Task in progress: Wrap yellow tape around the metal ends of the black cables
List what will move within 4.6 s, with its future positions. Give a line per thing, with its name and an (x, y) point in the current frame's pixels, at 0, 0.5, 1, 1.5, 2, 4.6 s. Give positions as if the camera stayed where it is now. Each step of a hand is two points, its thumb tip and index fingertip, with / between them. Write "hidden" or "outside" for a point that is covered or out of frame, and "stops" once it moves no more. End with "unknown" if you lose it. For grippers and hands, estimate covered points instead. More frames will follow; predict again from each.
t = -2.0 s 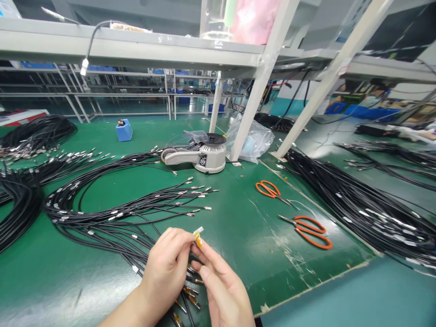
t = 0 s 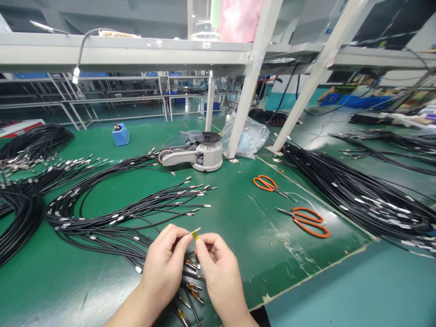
black cable with metal end: (197, 231) (195, 228) (193, 228) (191, 233) (196, 245) hidden
piece of yellow tape: (195, 235) (192, 232) (190, 231) (188, 237) (192, 248) hidden
left hand: (189, 234)/(192, 244) (191, 232)/(188, 243) (192, 230)/(187, 244) (189, 237)/(183, 253) (191, 250)/(186, 263) (194, 209)/(197, 213)
right hand: (196, 237)/(194, 243) (194, 234)/(192, 240) (190, 232)/(189, 237) (188, 237)/(188, 242) (196, 245)/(191, 238) (236, 120)/(228, 122)

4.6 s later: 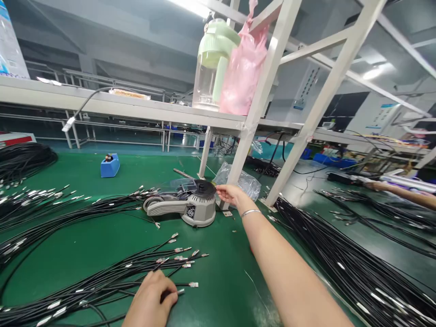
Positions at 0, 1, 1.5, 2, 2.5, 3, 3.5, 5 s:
piece of yellow tape: (215, 185) outside outside outside outside outside outside outside
left hand: (173, 291)/(176, 299) outside outside outside outside outside outside outside
right hand: (229, 175)/(221, 174) outside outside outside outside outside outside outside

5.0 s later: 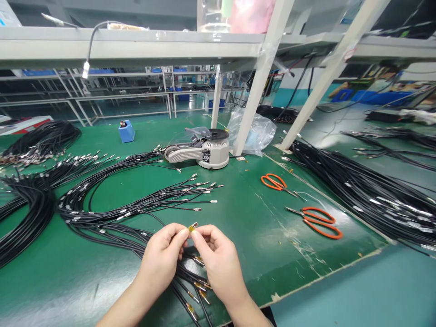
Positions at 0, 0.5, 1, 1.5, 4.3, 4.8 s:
black cable with metal end: (195, 224) (192, 234) (200, 243) (206, 244) hidden hidden
piece of yellow tape: (191, 229) (188, 237) (196, 246) (202, 244) hidden hidden
piece of yellow tape: hidden hidden hidden hidden (235, 130) (200, 222)
left hand: (191, 228)/(190, 241) (190, 236)/(184, 253) (193, 244)/(191, 257) (200, 247)/(207, 238) (187, 221)/(195, 211) (186, 218)/(193, 214)
right hand: (193, 231)/(191, 235) (192, 238)/(191, 245) (203, 247)/(197, 237) (212, 248)/(208, 249) (234, 131)/(231, 135) (203, 245)/(201, 226)

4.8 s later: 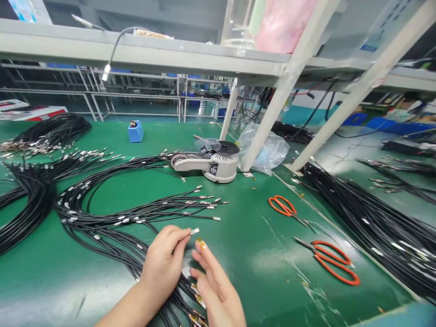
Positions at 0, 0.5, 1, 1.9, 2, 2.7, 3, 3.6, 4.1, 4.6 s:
piece of yellow tape: (202, 244) (195, 241) (195, 239) (195, 241) (195, 241) (193, 235) (194, 236) (191, 235) stops
left hand: (186, 237)/(195, 234) (184, 239)/(192, 243) (183, 241)/(195, 242) (183, 241)/(196, 239) (183, 241)/(196, 239) (187, 237)/(193, 234) (186, 237)/(192, 234) (185, 234)/(189, 241) stops
right hand: (203, 273)/(202, 248) (184, 285)/(192, 244) (183, 280)/(192, 242) (183, 275)/(191, 242) (183, 275)/(191, 242) (192, 232)/(192, 243) (194, 240)/(194, 249) (193, 240)/(190, 244) (194, 236)/(192, 240) (191, 241)/(188, 245)

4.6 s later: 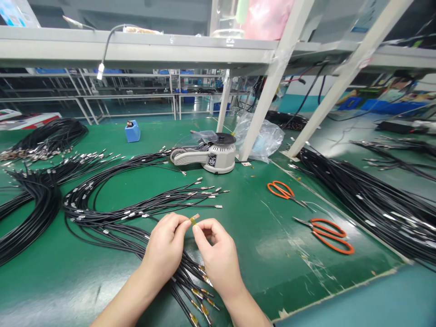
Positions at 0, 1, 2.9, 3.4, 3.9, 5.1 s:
black cable with metal end: (218, 206) (218, 206) (222, 207) (218, 210) (213, 215) (215, 224)
piece of yellow tape: hidden hidden hidden hidden (249, 148) (216, 232)
left hand: (187, 220)/(191, 228) (188, 227)/(185, 239) (214, 205)/(217, 211) unknown
right hand: (196, 225)/(193, 230) (191, 226)/(190, 231) (252, 184)/(247, 188) unknown

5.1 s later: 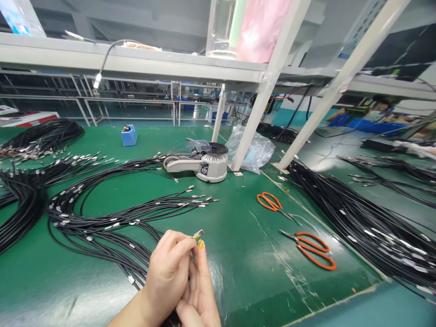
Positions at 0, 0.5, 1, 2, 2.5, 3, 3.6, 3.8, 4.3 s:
black cable with metal end: (198, 234) (198, 234) (196, 229) (200, 238) (201, 236) (200, 236) (199, 236) (200, 242) (206, 248)
piece of yellow tape: (200, 243) (199, 243) (193, 234) (197, 241) (198, 239) (197, 241) (195, 240) (195, 245) (201, 250)
left hand: (186, 244)/(201, 245) (187, 244)/(202, 241) (187, 241)/(196, 229) (192, 239)/(195, 247) (194, 239)/(194, 250) (193, 238)/(193, 247) (196, 238)/(191, 254) (197, 244)/(189, 261) (199, 250)/(197, 262)
right hand: (175, 304)/(192, 246) (174, 302)/(194, 245) (190, 278)/(195, 245) (198, 245)/(195, 246) (198, 242)/(195, 248) (199, 244)/(195, 249) (198, 242)/(195, 251) (196, 245)/(195, 254) (208, 253)/(205, 246)

